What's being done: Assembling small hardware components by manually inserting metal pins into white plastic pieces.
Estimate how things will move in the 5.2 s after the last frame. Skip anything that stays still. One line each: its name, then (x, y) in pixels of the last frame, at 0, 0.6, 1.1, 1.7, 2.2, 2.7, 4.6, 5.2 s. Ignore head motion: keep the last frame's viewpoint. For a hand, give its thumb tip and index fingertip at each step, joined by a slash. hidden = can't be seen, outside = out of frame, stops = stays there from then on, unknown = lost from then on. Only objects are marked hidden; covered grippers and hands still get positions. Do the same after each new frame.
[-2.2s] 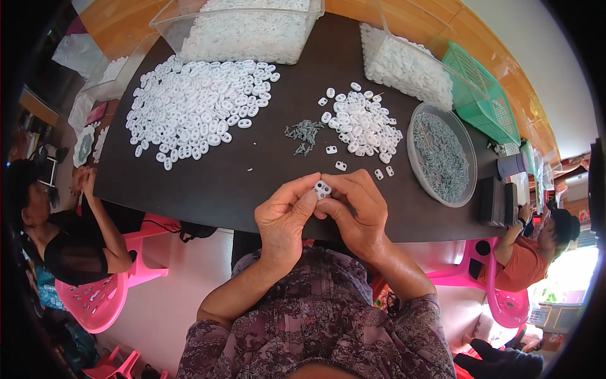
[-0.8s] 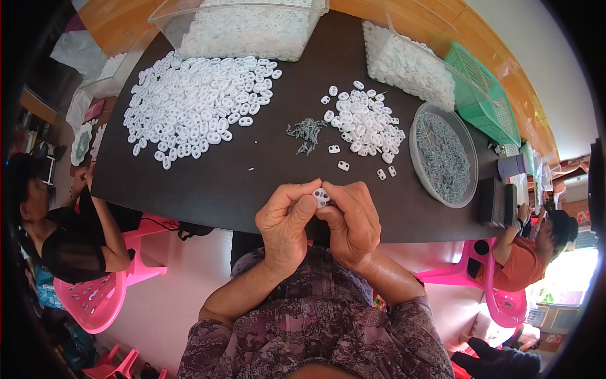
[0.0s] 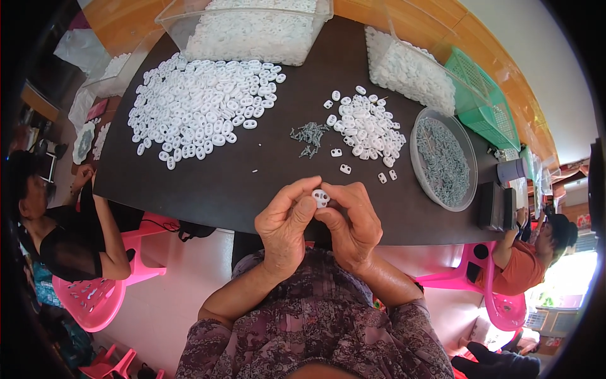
white plastic two-part assembly: (320, 198) (316, 201) (315, 203) (364, 172) (447, 57) hidden hidden hidden
small white two-hole plastic piece: (346, 170) (346, 170) (346, 170) (346, 170) (346, 170) (346, 170) hidden (341, 192)
left hand: (310, 199)/(314, 182) (307, 203)/(313, 187) (307, 205)/(314, 194) (308, 196)/(309, 174) (296, 172)/(294, 157) (307, 173)/(314, 160) (340, 177)/(348, 170) (336, 188)/(341, 186)
right hand: (315, 209)/(326, 186) (313, 211)/(322, 189) (312, 209)/(322, 193) (374, 174)/(379, 167) (450, 56)/(452, 53) (369, 142)/(357, 130) (370, 174)/(371, 168) (353, 196)/(352, 187)

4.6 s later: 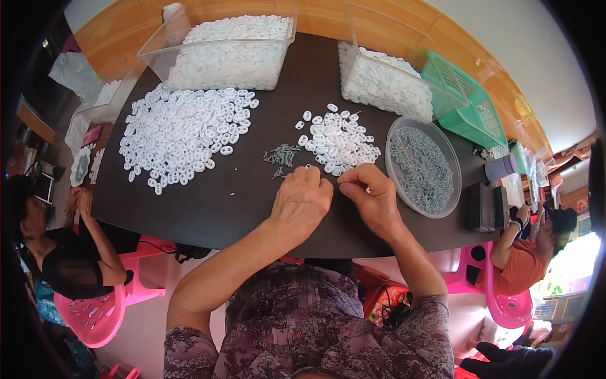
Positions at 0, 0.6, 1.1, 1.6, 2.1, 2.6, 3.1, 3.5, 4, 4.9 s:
small white two-hole plastic piece: hidden (313, 208) (297, 213) (295, 213) (295, 215) (289, 210) (290, 212) (286, 210) (287, 212) (281, 207)
small gray metal pin: hidden (318, 207) (305, 213) (304, 213) (304, 213) (298, 210) (299, 211) (296, 211) stops
left hand: (316, 194)/(323, 186) (307, 205)/(313, 203) (295, 212)/(299, 207) (297, 215)/(300, 207) (298, 216)/(299, 208) (293, 213)/(293, 203) (294, 216)/(294, 205) (290, 214)/(289, 203) (291, 215)/(290, 207) (284, 210)/(285, 200)
right hand: (344, 189)/(345, 182) (326, 211)/(325, 203) (312, 216)/(312, 203) (309, 218)/(310, 208) (311, 217)/(310, 209) (304, 216)/(304, 204) (304, 215)/(304, 206) (302, 216)/(300, 205) (297, 213)/(298, 211) (311, 133)/(308, 127)

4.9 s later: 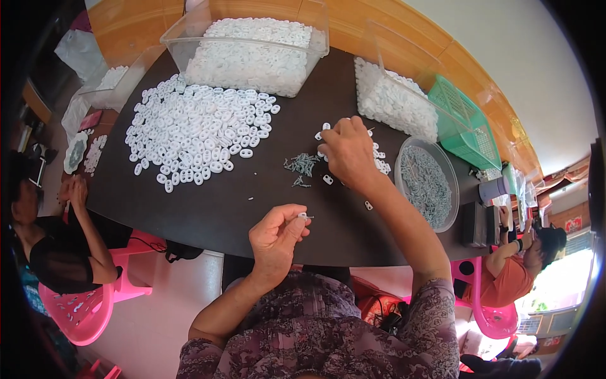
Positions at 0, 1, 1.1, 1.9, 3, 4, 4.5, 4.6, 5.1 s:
small gray metal pin: (310, 217) (310, 218) (309, 218) (318, 227) (310, 221) (310, 222) hidden hidden hidden
white oval plastic piece: (322, 153) (323, 156) (323, 156) (320, 215) (318, 217) (316, 217) stops
right hand: (327, 145)/(326, 139) (328, 157)/(328, 150) (327, 158)/(328, 151) (322, 218)/(319, 209) (324, 218)/(319, 207) (323, 220)/(320, 211) (318, 224)/(316, 212) (318, 225)/(316, 212) (315, 230)/(317, 211)

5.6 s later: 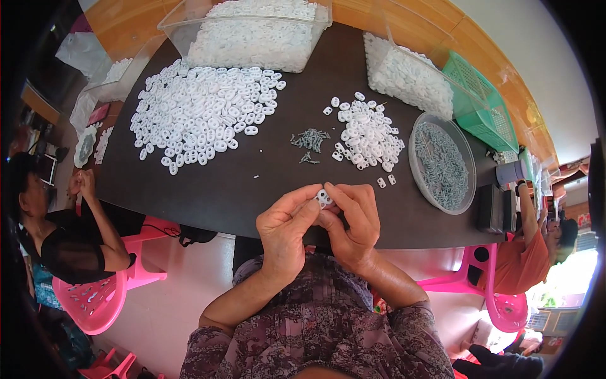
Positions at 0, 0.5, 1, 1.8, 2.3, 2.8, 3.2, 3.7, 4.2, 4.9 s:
small white two-hole plastic piece: (321, 202) (319, 205) (319, 206) (315, 209) (316, 211) (313, 212) (313, 215) (310, 216) (309, 214) hidden
white oval plastic piece: (324, 197) (322, 201) (321, 201) (315, 205) (316, 208) (313, 210) (313, 213) (310, 215) (309, 214) hidden
left hand: (313, 202)/(317, 186) (311, 207)/(315, 189) (313, 209)/(316, 189) (309, 213)/(309, 197) (310, 216)/(311, 192) (308, 217)/(307, 194) (306, 223)/(306, 198) (302, 223)/(303, 206) (303, 219)/(305, 204) (297, 176)/(301, 164)
right hand: (324, 211)/(329, 186) (319, 216)/(326, 190) (318, 217)/(325, 191) (314, 217)/(322, 194) (311, 220)/(322, 194) (309, 222)/(319, 197) (307, 222)/(318, 200) (305, 221)/(315, 204) (307, 216)/(314, 203) (457, 58)/(459, 53)

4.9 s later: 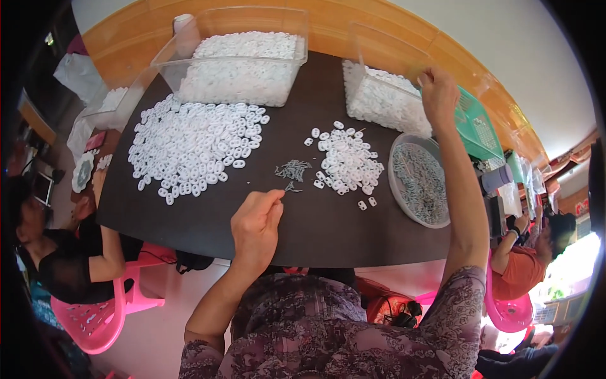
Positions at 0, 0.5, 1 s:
left hand: (279, 205)/(282, 195) (291, 198)/(293, 197) (294, 199)/(292, 188)
right hand: (426, 76)/(427, 71) (336, 171)/(329, 164) (309, 199)/(307, 193)

